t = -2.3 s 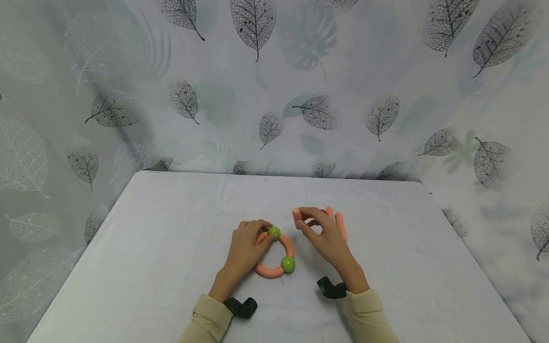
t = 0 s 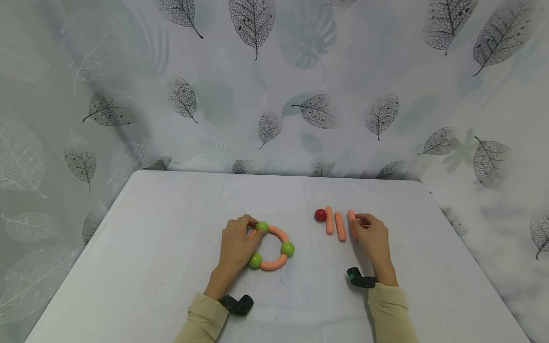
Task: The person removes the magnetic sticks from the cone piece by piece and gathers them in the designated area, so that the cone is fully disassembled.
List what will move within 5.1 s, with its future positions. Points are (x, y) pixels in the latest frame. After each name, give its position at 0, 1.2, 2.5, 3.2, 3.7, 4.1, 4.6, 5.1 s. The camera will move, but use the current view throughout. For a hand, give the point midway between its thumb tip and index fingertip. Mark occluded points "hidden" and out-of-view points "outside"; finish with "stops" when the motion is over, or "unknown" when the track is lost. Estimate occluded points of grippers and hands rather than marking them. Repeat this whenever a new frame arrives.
green magnetic ball: (262, 228) (254, 225) hidden hidden hidden (250, 239) stops
green magnetic ball: (287, 249) (283, 236) (280, 235) (276, 235) (277, 238) stops
green magnetic ball: (255, 260) (256, 256) (258, 260) (261, 267) (264, 270) stops
curved peach magnetic stick: (279, 232) (270, 224) (272, 226) (263, 229) stops
curved peach magnetic stick: (274, 265) (275, 254) (275, 253) (277, 255) (279, 259) stops
curved peach magnetic stick: (252, 233) (245, 231) hidden (250, 264) (251, 268) stops
right hand: (357, 218) (358, 220) (313, 219) (289, 234) (279, 236) stops

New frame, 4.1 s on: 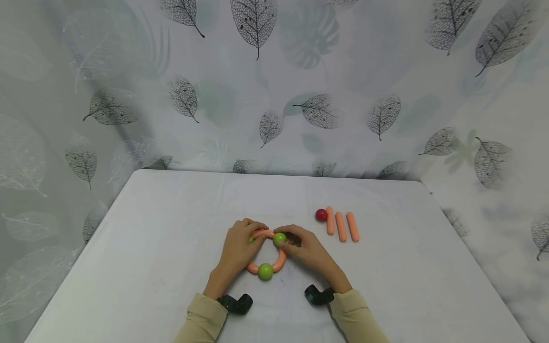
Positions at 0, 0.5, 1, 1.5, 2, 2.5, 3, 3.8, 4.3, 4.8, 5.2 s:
green magnetic ball: (280, 239) (280, 240) (280, 240) (281, 241) (281, 242) (281, 242) (283, 241) (289, 233) (308, 222) (316, 225) (319, 224)
right hand: (279, 238) (279, 239) (279, 240) (280, 242) (281, 242) (278, 244) (279, 244) (286, 235) (308, 223) (317, 225) (319, 223)

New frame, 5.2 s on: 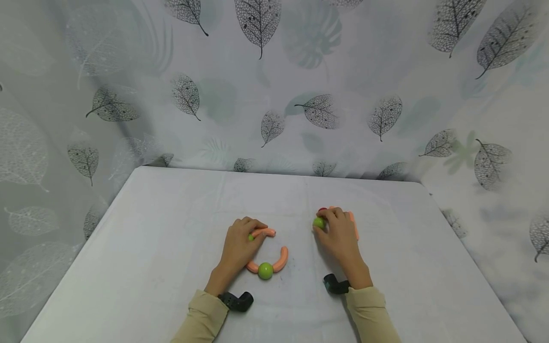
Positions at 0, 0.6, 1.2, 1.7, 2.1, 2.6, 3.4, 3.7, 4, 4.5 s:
green magnetic ball: (265, 271) (266, 267) (266, 260) (268, 259) (268, 260) (268, 259) (266, 259) (267, 260) (268, 258) (269, 254)
curved peach magnetic stick: (264, 232) (259, 227) (252, 224) (252, 224) (253, 225) (252, 225) (250, 225) (251, 225) (249, 224) (247, 222)
curved peach magnetic stick: (282, 260) (282, 254) (277, 250) (278, 253) (278, 253) (278, 252) (280, 229) (283, 227) (287, 219) (291, 218)
curved peach magnetic stick: (252, 267) (253, 264) (252, 261) (255, 262) (258, 262) (258, 260) (256, 260) (256, 260) (256, 259) (258, 256)
left hand: (270, 232) (264, 227) (257, 223) (267, 228) (263, 251) (262, 261) (260, 261) (261, 261) (262, 261) (263, 257)
right hand: (319, 222) (303, 222) (280, 247) (277, 256) (277, 257) (277, 256) (280, 240) (282, 237) (285, 233) (290, 233)

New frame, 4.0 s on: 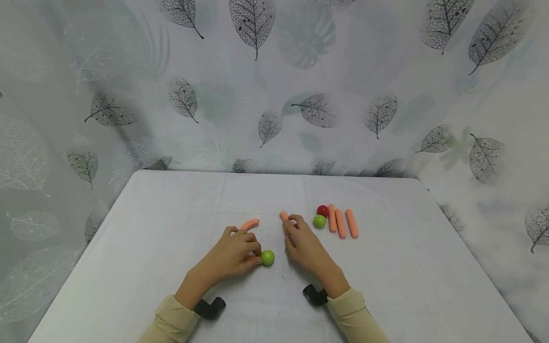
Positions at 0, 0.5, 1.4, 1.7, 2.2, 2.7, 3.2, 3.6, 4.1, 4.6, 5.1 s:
green magnetic ball: (268, 257) (269, 253) (269, 253) (269, 252) (271, 244) (271, 241) (273, 243) (274, 244) (278, 241) (299, 225) (314, 226)
curved peach magnetic stick: (286, 218) (290, 217) (299, 213) (302, 213) (303, 213) (305, 218) stops
right hand: (285, 232) (289, 232) (297, 227) (302, 227) (295, 224) (273, 238) (269, 246) (271, 247) (275, 244) (297, 229) (314, 228)

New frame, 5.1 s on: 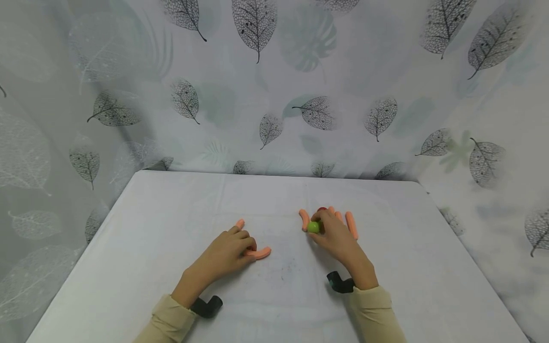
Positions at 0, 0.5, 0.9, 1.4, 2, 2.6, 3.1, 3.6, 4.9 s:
green magnetic ball: hidden hidden hidden (242, 245) (239, 246) (243, 248) (245, 249) (253, 253) (259, 256)
curved peach magnetic stick: (239, 225) (239, 225) (239, 224) (241, 223) (241, 223) (240, 225) (239, 226) hidden (250, 254)
curved peach magnetic stick: (259, 254) (259, 254) (259, 254) (258, 255) (256, 255) (262, 253) (265, 251) (269, 253) (273, 255)
left hand: (257, 258) (257, 258) (257, 258) (251, 247) (239, 240) (243, 241) (243, 243) (251, 250) (254, 254)
right hand: (314, 229) (316, 233) (316, 232) (315, 230) (299, 231) (289, 239) (281, 246) (274, 254) (270, 258)

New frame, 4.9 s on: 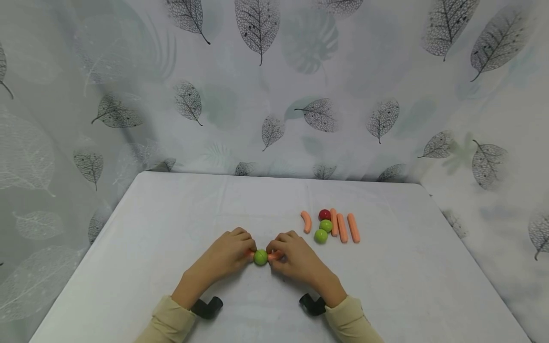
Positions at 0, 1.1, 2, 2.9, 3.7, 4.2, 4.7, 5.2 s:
green magnetic ball: (261, 257) (260, 256) (256, 251) (259, 240) (262, 236) (269, 239) (284, 249) (302, 257)
curved peach magnetic stick: (252, 255) (250, 254) (246, 250) (248, 246) (249, 242) (256, 243) (267, 252) (283, 263)
curved peach magnetic stick: (274, 256) (275, 256) (285, 244) (288, 244) (294, 239) (296, 239) (299, 240) (301, 240)
left hand: (256, 255) (254, 254) (251, 251) (254, 247) (255, 243) (261, 244) (272, 252) (290, 267)
right hand: (272, 260) (274, 259) (283, 246) (295, 248) (296, 239) (277, 238) (281, 250) (297, 260)

